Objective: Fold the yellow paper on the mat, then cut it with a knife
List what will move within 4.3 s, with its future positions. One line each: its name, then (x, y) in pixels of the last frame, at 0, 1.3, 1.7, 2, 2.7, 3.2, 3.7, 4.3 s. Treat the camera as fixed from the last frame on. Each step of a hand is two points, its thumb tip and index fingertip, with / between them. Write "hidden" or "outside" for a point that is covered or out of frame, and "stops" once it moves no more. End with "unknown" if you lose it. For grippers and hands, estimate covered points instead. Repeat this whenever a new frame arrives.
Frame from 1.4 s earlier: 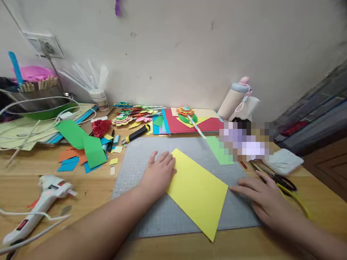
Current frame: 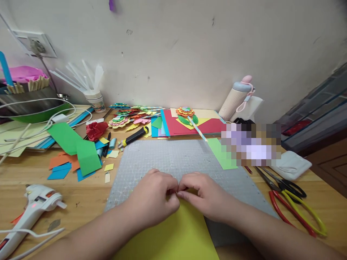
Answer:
yellow paper sheet: (173, 235) (189, 219) (191, 222) (191, 223) (184, 194) (179, 214) (170, 228) (167, 215)
left hand: (170, 196)/(170, 202) (156, 193)/(154, 196) (142, 200)/(139, 202) (140, 204)/(138, 204) (146, 171)/(146, 169) (158, 187)/(157, 191) (157, 182)/(158, 193) (147, 173)/(147, 185)
right hand: (179, 194)/(180, 199) (198, 169)/(203, 175) (200, 169)/(205, 175) (199, 171)/(204, 177) (204, 158)/(208, 164) (185, 170)/(183, 174) (170, 183)/(170, 187) (209, 181)/(208, 185)

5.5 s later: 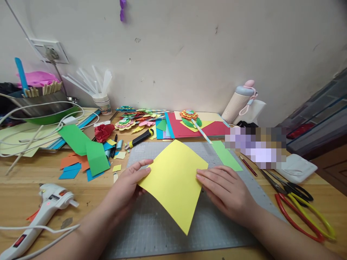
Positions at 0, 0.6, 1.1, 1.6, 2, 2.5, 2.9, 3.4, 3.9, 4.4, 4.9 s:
yellow paper sheet: (175, 183) (183, 193) (194, 207) (202, 210) (193, 166) (184, 208) (185, 218) (186, 218) (182, 172) stops
left hand: (154, 167)/(152, 163) (160, 173)/(160, 168) (164, 182)/(166, 177) unknown
right hand: (209, 186)/(196, 179) (224, 184)/(219, 173) (222, 181)/(212, 159) (219, 163)/(208, 164) (223, 160)/(217, 154) (224, 197)/(210, 184) (225, 206)/(206, 194) (222, 205)/(211, 198) (211, 185)/(221, 193) (194, 208)/(185, 182) (189, 220)/(180, 190)

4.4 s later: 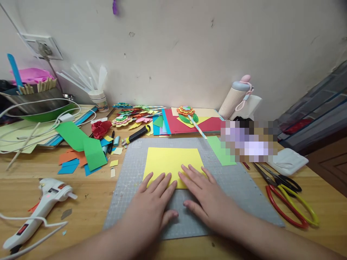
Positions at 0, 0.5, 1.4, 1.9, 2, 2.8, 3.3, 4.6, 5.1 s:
yellow paper sheet: (174, 166) (174, 168) (174, 167) (175, 168) (175, 169) (175, 168) (175, 170) (178, 169) (191, 193)
left hand: (179, 212)/(179, 184) (176, 218)/(178, 185) (177, 216)/(178, 186) (177, 219)/(176, 185) (177, 218)/(176, 184) (189, 212)/(186, 192) (144, 199)/(146, 198) (144, 163)/(145, 156) (143, 163)/(147, 159)
right hand: (187, 199)/(179, 176) (182, 210)/(175, 183) (185, 206)/(177, 185) (192, 202)/(183, 194) (205, 200)/(195, 193) (210, 201)/(200, 190) (212, 202)/(201, 191) (211, 155)/(208, 150) (224, 164)/(224, 169)

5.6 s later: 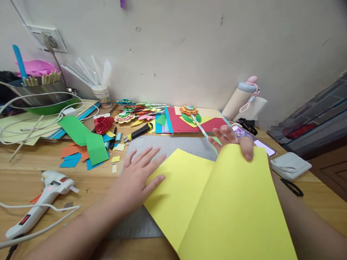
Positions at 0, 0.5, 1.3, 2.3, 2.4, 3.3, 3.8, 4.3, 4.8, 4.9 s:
yellow paper sheet: (211, 206) (194, 194) (179, 193) (180, 194) (179, 194) (179, 185) (177, 176) stops
left hand: (162, 176)/(166, 158) (167, 187)/(168, 164) (174, 163)/(176, 155) (173, 162)/(175, 154) (173, 162)/(175, 154) (167, 163)/(168, 153) (169, 166)/(168, 152) (168, 162)/(169, 150) stops

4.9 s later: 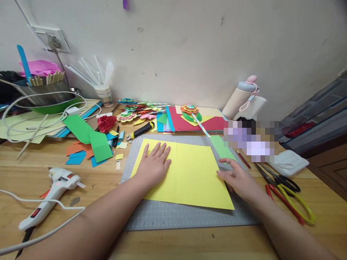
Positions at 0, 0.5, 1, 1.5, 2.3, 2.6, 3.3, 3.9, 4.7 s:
yellow paper sheet: (178, 173) (176, 175) (157, 171) (155, 170) (176, 187) (177, 184) (198, 181) (188, 174) (193, 170)
yellow paper half-sheet: hidden hidden (221, 182) (193, 152) (161, 118) (161, 121) stops
left hand: (169, 159)/(170, 148) (169, 159)/(170, 148) (169, 158)/(169, 147) (156, 203)/(162, 174) (170, 230)/(180, 195) (172, 213)/(178, 208) (175, 200)/(175, 206) (163, 205)/(175, 189) (164, 206)/(168, 194)
right hand: (216, 169)/(218, 163) (221, 188)/(221, 179) (248, 199)/(246, 186) unknown

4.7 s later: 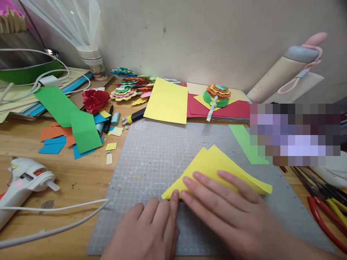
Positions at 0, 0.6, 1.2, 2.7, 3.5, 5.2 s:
yellow paper sheet: (214, 175) (215, 179) (216, 179) (218, 179) (209, 178) (211, 185)
left hand: (169, 220)/(174, 202) (166, 222)/(171, 200) (165, 222)/(173, 195) (165, 224)/(173, 195) (163, 222)/(174, 190) unknown
right hand: (214, 208)/(185, 193) (189, 219)/(177, 192) (185, 234)/(179, 190) (186, 233)/(179, 187) (215, 173)/(210, 155) (212, 166)/(222, 177)

